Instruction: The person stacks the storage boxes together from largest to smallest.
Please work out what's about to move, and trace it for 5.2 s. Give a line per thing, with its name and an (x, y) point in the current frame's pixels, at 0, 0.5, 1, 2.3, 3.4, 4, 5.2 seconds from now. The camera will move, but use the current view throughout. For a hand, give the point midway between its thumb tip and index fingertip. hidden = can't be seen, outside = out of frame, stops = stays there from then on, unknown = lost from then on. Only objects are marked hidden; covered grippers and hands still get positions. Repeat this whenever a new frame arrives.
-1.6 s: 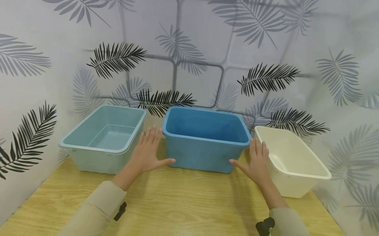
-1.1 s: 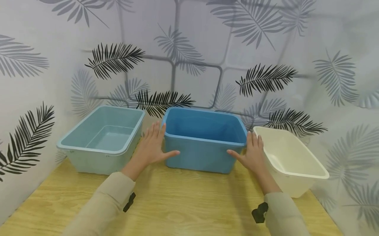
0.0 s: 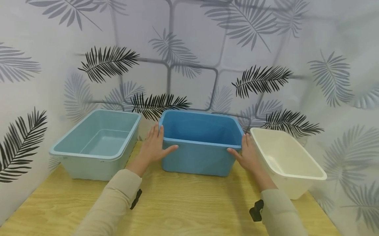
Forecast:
dark blue storage box: (200, 142) (201, 142) (201, 143) (200, 147) (199, 150) (199, 152) (199, 154)
left hand: (172, 134) (170, 133) (170, 134) (167, 139) (165, 143) (165, 144) (165, 147)
right hand: (233, 139) (233, 140) (234, 141) (231, 147) (232, 150) (232, 151) (234, 155)

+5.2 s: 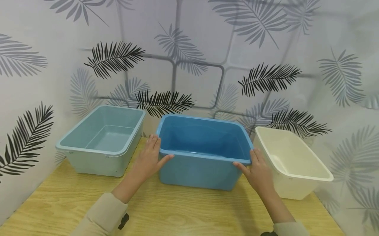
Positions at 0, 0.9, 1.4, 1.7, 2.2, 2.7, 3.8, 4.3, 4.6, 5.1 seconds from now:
dark blue storage box: (204, 152) (204, 154) (204, 155) (204, 156) (203, 156) (203, 157) (204, 160) stops
left hand: (170, 145) (169, 147) (169, 147) (169, 148) (169, 149) (168, 149) (167, 152) stops
right hand: (239, 154) (239, 156) (240, 157) (241, 158) (240, 159) (241, 160) (241, 162) stops

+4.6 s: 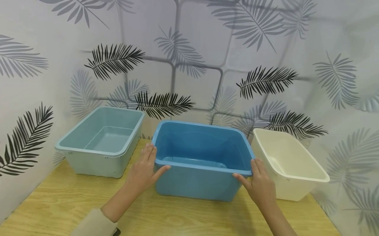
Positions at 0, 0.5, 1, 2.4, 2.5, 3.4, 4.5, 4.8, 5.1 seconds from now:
dark blue storage box: (202, 161) (202, 161) (202, 163) (202, 165) (202, 166) (202, 168) stops
left hand: (166, 154) (166, 154) (166, 156) (164, 159) (164, 159) (163, 163) (161, 166) stops
right hand: (240, 164) (240, 164) (240, 165) (242, 169) (242, 169) (243, 172) (245, 176) (243, 174) (241, 173)

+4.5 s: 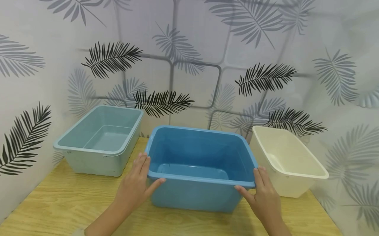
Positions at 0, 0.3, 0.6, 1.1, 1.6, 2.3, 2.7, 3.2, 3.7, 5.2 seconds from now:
pale teal storage box: (99, 140) (99, 140) (99, 140) (99, 140) (99, 140) (99, 140) (99, 140) (99, 140) (99, 140) (96, 149)
left hand: (160, 164) (160, 164) (159, 163) (148, 165) (133, 160) (116, 153) (113, 154) (112, 156) (111, 158) (86, 164)
right hand: (243, 174) (242, 172) (240, 171) (219, 169) (181, 170) (124, 172) (121, 165) (123, 160) (121, 162) (114, 165)

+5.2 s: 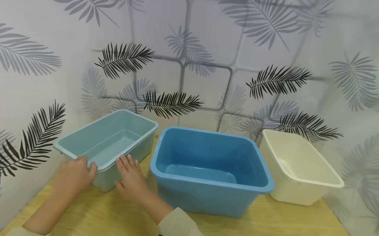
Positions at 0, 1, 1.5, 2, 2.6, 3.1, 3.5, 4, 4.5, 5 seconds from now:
left hand: (97, 163) (109, 165) (111, 169) (109, 168) (104, 166) (97, 164) (92, 162) (88, 161) (94, 162) (88, 161)
right hand: (124, 165) (132, 156) (132, 157) (132, 158) (129, 161) (126, 163) (121, 165) (120, 165) (136, 159) (133, 163)

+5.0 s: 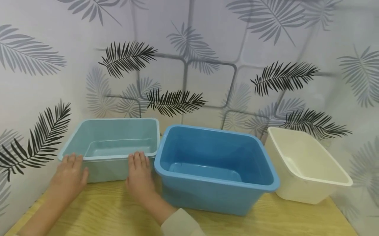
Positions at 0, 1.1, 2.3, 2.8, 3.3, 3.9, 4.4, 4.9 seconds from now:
pale teal storage box: (111, 149) (110, 150) (102, 152) (97, 142) (94, 133) (94, 121) (103, 109) (132, 103)
left hand: (94, 159) (93, 158) (81, 158) (71, 148) (67, 138) (65, 124) (74, 116) (105, 110)
right hand: (137, 161) (140, 158) (139, 160) (138, 152) (142, 143) (148, 135) (152, 126) (175, 119)

